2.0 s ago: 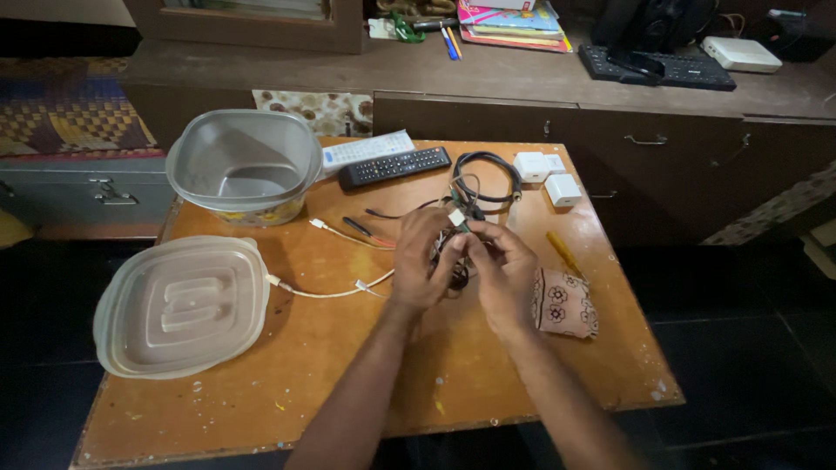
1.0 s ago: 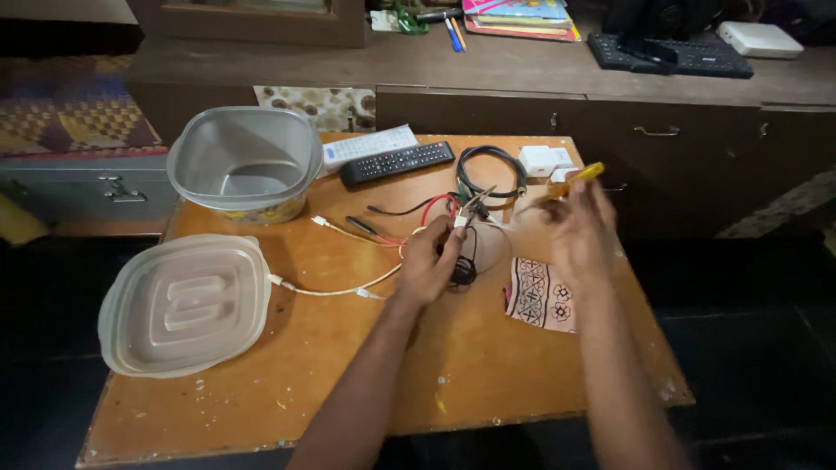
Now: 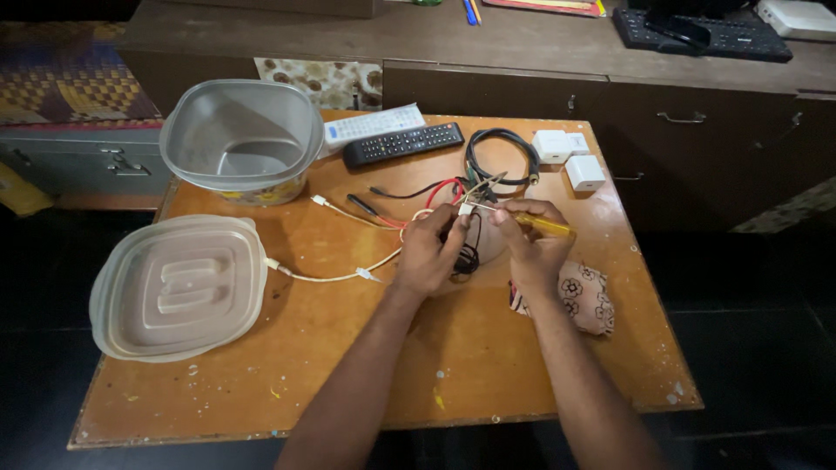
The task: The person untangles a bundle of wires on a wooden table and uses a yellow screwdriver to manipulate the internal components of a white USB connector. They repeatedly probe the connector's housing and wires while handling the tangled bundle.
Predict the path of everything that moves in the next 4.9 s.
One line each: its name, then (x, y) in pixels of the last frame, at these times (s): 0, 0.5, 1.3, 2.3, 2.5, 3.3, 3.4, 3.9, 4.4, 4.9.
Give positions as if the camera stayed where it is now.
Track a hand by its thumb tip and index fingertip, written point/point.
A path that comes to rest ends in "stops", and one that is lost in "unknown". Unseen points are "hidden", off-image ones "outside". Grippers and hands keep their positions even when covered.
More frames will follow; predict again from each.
yellow screwdriver: (528, 219) (526, 220) (529, 230) (528, 226) (536, 223) (544, 227) (537, 234) (530, 228) (530, 221) (537, 209)
left hand: (464, 218)/(463, 219) (465, 218)/(462, 221) (469, 221)/(463, 220) (470, 224)/(465, 217) (470, 225)/(464, 219) (474, 223)/(468, 202) (473, 224)/(464, 206) stops
right hand: (502, 212)/(507, 206) (503, 210)/(510, 206) (497, 219)/(500, 212) (498, 218)/(498, 213) (509, 214)/(506, 209) (518, 209)/(512, 220) (507, 217)/(504, 208) (495, 219)/(494, 211) (496, 218)/(501, 208) (503, 213)/(509, 189)

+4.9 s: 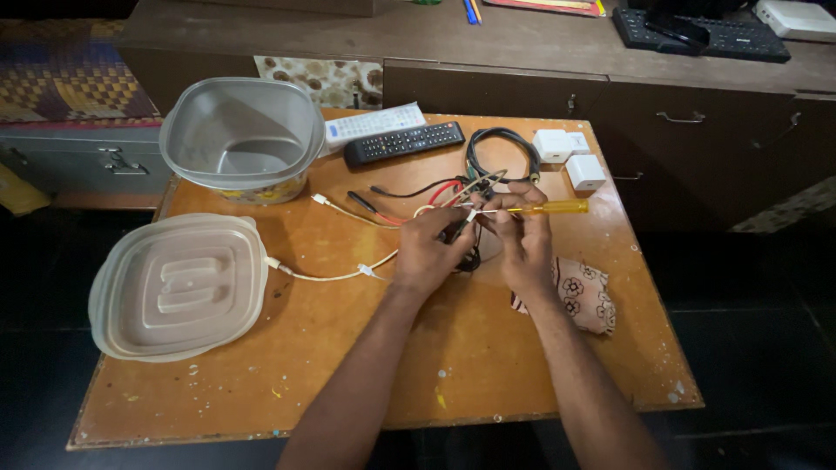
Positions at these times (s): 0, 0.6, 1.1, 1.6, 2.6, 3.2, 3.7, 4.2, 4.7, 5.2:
right hand: (504, 213)/(510, 189) (498, 216)/(506, 206) (501, 216)/(512, 208) (494, 219)/(506, 212) (496, 219)/(507, 213) (495, 219)/(506, 212) stops

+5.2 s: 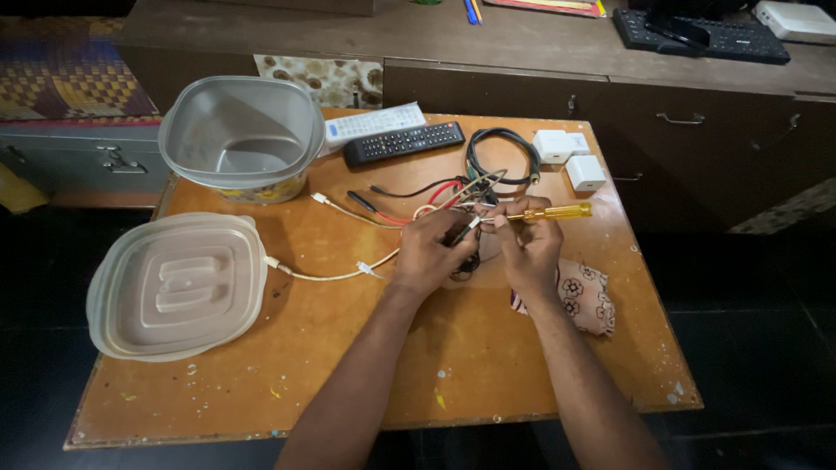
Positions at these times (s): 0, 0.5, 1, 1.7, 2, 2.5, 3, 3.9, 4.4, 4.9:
left hand: (473, 235)/(469, 216) (472, 233)/(468, 219) (476, 234)/(470, 220) (475, 237)/(471, 222) (477, 233)/(471, 222) (477, 232)/(473, 215) (479, 236)/(477, 214) (480, 237)/(470, 224) (479, 234)/(464, 231) (480, 234)/(464, 233)

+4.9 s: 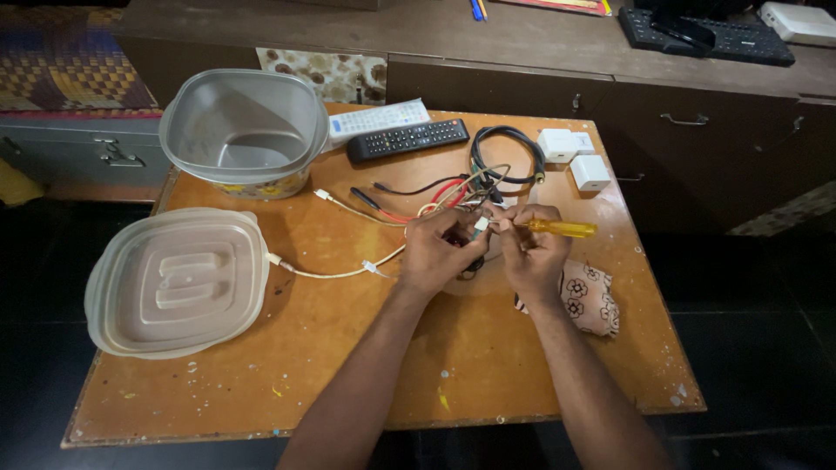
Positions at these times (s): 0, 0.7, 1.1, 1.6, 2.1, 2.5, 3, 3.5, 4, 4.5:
yellow screwdriver: (546, 226) (543, 225) (544, 226) (550, 223) (544, 227) (545, 226) (544, 222) (534, 227) (533, 230) (528, 234)
right hand: (504, 221)/(514, 218) (502, 223)/(514, 216) (503, 223)/(515, 218) (508, 220)/(520, 217) (505, 220)/(517, 217) (504, 220)/(515, 218) (504, 218)/(515, 217) (491, 224)/(503, 221) stops

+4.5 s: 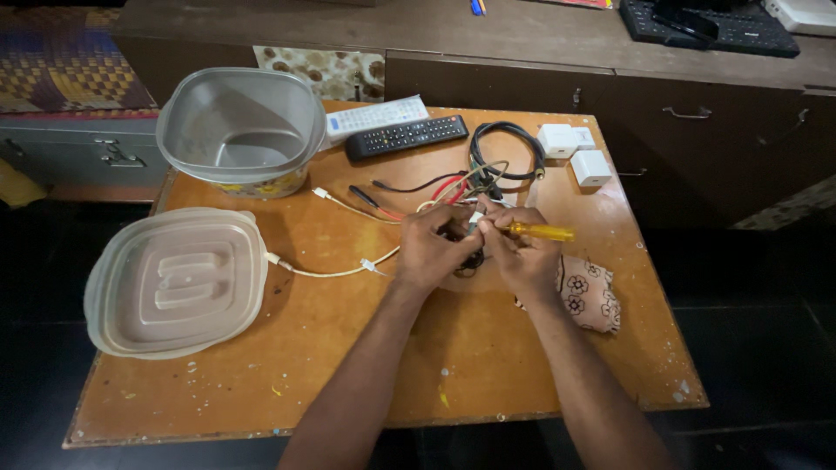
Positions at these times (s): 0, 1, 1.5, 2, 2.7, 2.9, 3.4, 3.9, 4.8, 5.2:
yellow screwdriver: (528, 230) (541, 229) (550, 221) (551, 220) (548, 222) (545, 222) (547, 224) (547, 222) (537, 222) (570, 225)
pink floral patterned cloth: (583, 294) (583, 294) (583, 294) (583, 294) (583, 294) (583, 294) (583, 294) (583, 294) (583, 294) (561, 301)
left hand: (480, 228)/(468, 215) (480, 227)/(472, 208) (474, 211)/(480, 204) (474, 213)/(481, 211) (476, 214)/(484, 213) (473, 213)/(480, 211) (475, 212)/(480, 209) (474, 213)/(481, 211) (465, 211)/(475, 203) (470, 223)/(462, 206)
right hand: (486, 224)/(499, 221) (489, 224)/(503, 220) (497, 219)/(513, 215) (498, 220)/(514, 218) (500, 218)/(516, 218) (499, 218)/(516, 218) (498, 219)/(513, 220) (497, 220)/(513, 218) (530, 232)/(547, 214) (544, 275)/(560, 262)

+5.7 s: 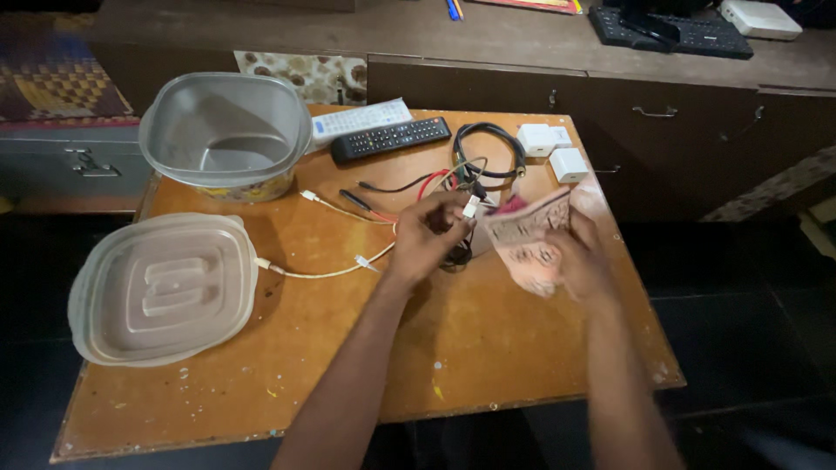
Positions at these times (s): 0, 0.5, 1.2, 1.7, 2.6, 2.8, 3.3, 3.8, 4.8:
braided cable with white USB connector: (470, 209) (463, 216) (473, 216) (474, 218) (470, 214) (470, 212) (470, 221) (472, 216) (431, 272)
pink floral patterned cloth: (532, 239) (496, 219) (518, 213) (523, 212) (518, 212) (523, 208) (526, 213) (531, 228) (589, 279)
left hand: (467, 225)/(467, 203) (466, 228)/(464, 212) (467, 227)/(468, 212) (464, 229)/(468, 211) (461, 220)/(469, 212) (461, 220)/(466, 214) (470, 225)/(469, 227) (472, 225)/(476, 224) (450, 226)/(460, 205)
right hand: (538, 231)/(546, 207) (478, 212)/(485, 199) (486, 209)/(489, 199) (484, 211)/(488, 199) (492, 202)/(491, 192) (496, 203)/(498, 190) (499, 201)/(502, 188) (493, 216)/(491, 201) (520, 225)/(530, 189)

